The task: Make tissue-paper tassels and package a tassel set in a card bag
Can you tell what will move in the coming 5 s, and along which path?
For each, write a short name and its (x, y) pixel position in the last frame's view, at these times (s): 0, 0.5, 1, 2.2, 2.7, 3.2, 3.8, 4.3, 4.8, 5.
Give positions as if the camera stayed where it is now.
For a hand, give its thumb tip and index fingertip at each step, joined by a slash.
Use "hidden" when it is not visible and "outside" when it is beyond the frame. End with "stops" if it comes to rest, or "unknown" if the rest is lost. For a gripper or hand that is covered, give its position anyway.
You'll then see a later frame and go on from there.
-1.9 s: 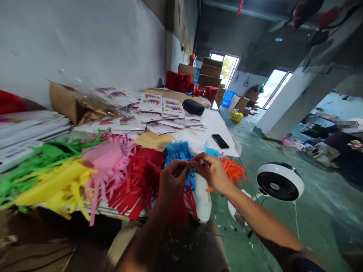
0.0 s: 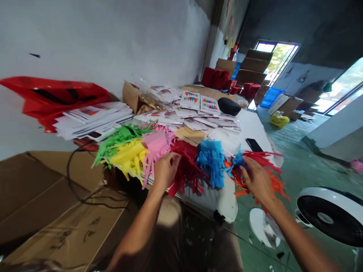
red tissue-paper tassel: (258, 159) (251, 163) stops
red tissue-paper tassel: (184, 160) (184, 162) (183, 160) (252, 213) (252, 259) (220, 203) (222, 202) (225, 207) stops
left hand: (180, 156)/(181, 158) (183, 144)/(181, 143) (184, 141)/(180, 142) (272, 188)/(253, 192) (230, 267)/(227, 262) (210, 185)/(203, 178) (227, 223)/(235, 219) (218, 204)/(213, 207) (217, 200)/(211, 205) (217, 200)/(210, 203)
right hand: (243, 167)/(241, 158) (238, 171)/(235, 167) (219, 170)/(213, 166) (260, 210)/(255, 182) (271, 246)/(269, 244) (242, 203)/(241, 200) (242, 235)/(236, 219) (243, 215)/(240, 212) (243, 210)/(241, 210) (242, 211)/(241, 211)

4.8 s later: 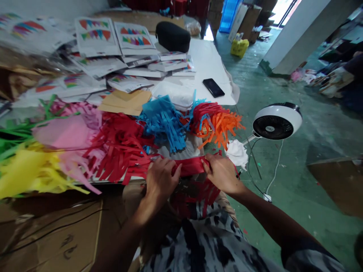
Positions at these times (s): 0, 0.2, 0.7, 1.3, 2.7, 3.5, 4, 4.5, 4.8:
left hand: (180, 164)/(175, 171) (180, 164)/(175, 169) (197, 181)/(202, 171) (198, 182)/(202, 171) (190, 173)/(194, 169) (176, 163)/(172, 166) (174, 173)/(186, 168) (188, 170)/(193, 167) (188, 168)/(190, 166)
right hand: (205, 161)/(205, 160) (204, 162)/(205, 161) (204, 161)/(206, 162) (214, 170)/(207, 163) (200, 171)/(200, 170) (201, 161)/(204, 159) (203, 169)/(196, 165) (208, 169)/(202, 165) (198, 166)/(198, 166)

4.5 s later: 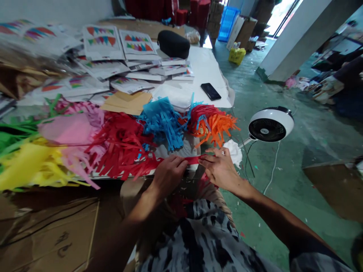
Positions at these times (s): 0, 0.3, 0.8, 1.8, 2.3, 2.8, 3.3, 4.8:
red tissue-paper tassel: (192, 160) (189, 160) (186, 160) (191, 159) (188, 158) (185, 159) (187, 172) (182, 185)
left hand: (185, 167)/(190, 165) (185, 165)/(187, 164) (178, 160)/(173, 163) (180, 163)/(182, 161) (184, 159)/(182, 160) (178, 159)/(180, 157) (180, 181)/(187, 174) (194, 163)/(192, 164)
right hand: (204, 166)/(198, 163) (194, 163)/(194, 163) (195, 158)/(198, 157) (205, 162)/(202, 162) (193, 158)/(194, 157) (197, 156)/(195, 156) (195, 174)/(194, 173) (194, 156)/(191, 156)

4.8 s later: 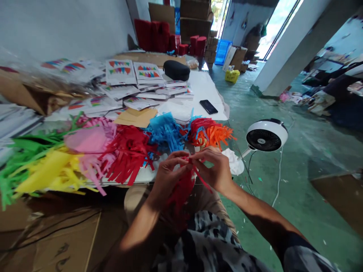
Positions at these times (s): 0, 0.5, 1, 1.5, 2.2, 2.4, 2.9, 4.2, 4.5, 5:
red tissue-paper tassel: (183, 185) (170, 159) (174, 157) (168, 160) (167, 160) (167, 157) (175, 162) (227, 217) (225, 229) (198, 211)
thin twist tie: hidden hidden hidden hidden (183, 110) (179, 125) (186, 136) (249, 209) (247, 210) (214, 194)
left hand: (193, 166)/(191, 167) (157, 131)/(158, 132) (188, 134)/(184, 136) (176, 134)/(173, 136) (173, 130)/(172, 131) (173, 131)/(172, 130) (186, 138)/(185, 139) (243, 189)/(237, 187) (238, 192)/(231, 188) (214, 177)/(212, 181)
right hand: (193, 160)/(190, 160) (190, 178)/(184, 177) (185, 128)/(184, 129) (184, 114)/(184, 115) (179, 110)/(179, 114) (180, 121)/(179, 123) (188, 133)/(187, 134) (257, 190)/(252, 189) (254, 196)/(248, 190) (218, 172)/(218, 178)

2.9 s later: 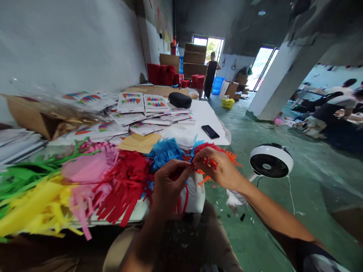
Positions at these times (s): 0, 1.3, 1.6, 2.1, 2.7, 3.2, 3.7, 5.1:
red tissue-paper tassel: (180, 196) (218, 250) (220, 265) (200, 253) (190, 219) (203, 133) (203, 149) (205, 148)
pink fringed tissue sheet: (86, 168) (86, 168) (86, 168) (86, 168) (86, 168) (96, 170) (90, 167) (187, 168)
thin twist tie: (193, 166) outside outside (230, 244) hidden hidden hidden hidden
left hand: (193, 169)/(192, 169) (266, 240)/(257, 235) (260, 244)/(250, 237) (227, 219)/(225, 224) (200, 189)/(203, 194) (94, 167)/(93, 161) (70, 143)/(64, 150) (186, 194)/(173, 158)
right hand: (196, 164)/(195, 164) (285, 243)/(277, 240) (283, 252)/(273, 241) (232, 213)/(232, 221) (199, 187)/(194, 189) (192, 158)/(191, 150) (184, 167)/(183, 165) (199, 168)/(195, 164)

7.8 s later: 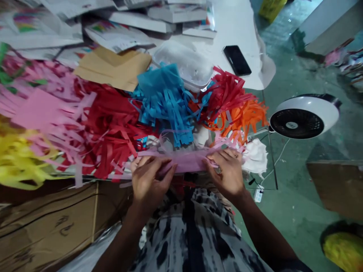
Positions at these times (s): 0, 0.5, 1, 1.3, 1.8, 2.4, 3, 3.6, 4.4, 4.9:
pink fringed tissue sheet: (189, 161) (188, 160) (190, 160) (192, 158) (182, 160) (191, 158) (187, 158) (191, 157) (193, 157) (188, 157)
left hand: (174, 164)/(171, 163) (175, 160)/(172, 161) (182, 170)/(185, 155) (198, 183)/(200, 164) (162, 181)/(166, 165) (188, 171)/(194, 165) (172, 161)/(170, 165) (182, 166)/(192, 161) (188, 165)/(192, 161) (176, 158)/(171, 161)
right hand: (205, 160)/(206, 162) (204, 160)/(207, 163) (203, 160)/(206, 161) (217, 155)/(219, 154) (206, 170)/(198, 166) (201, 167)/(198, 163) (204, 155)/(208, 157) (200, 160)/(194, 157) (206, 162)/(202, 159) (201, 153)/(206, 151)

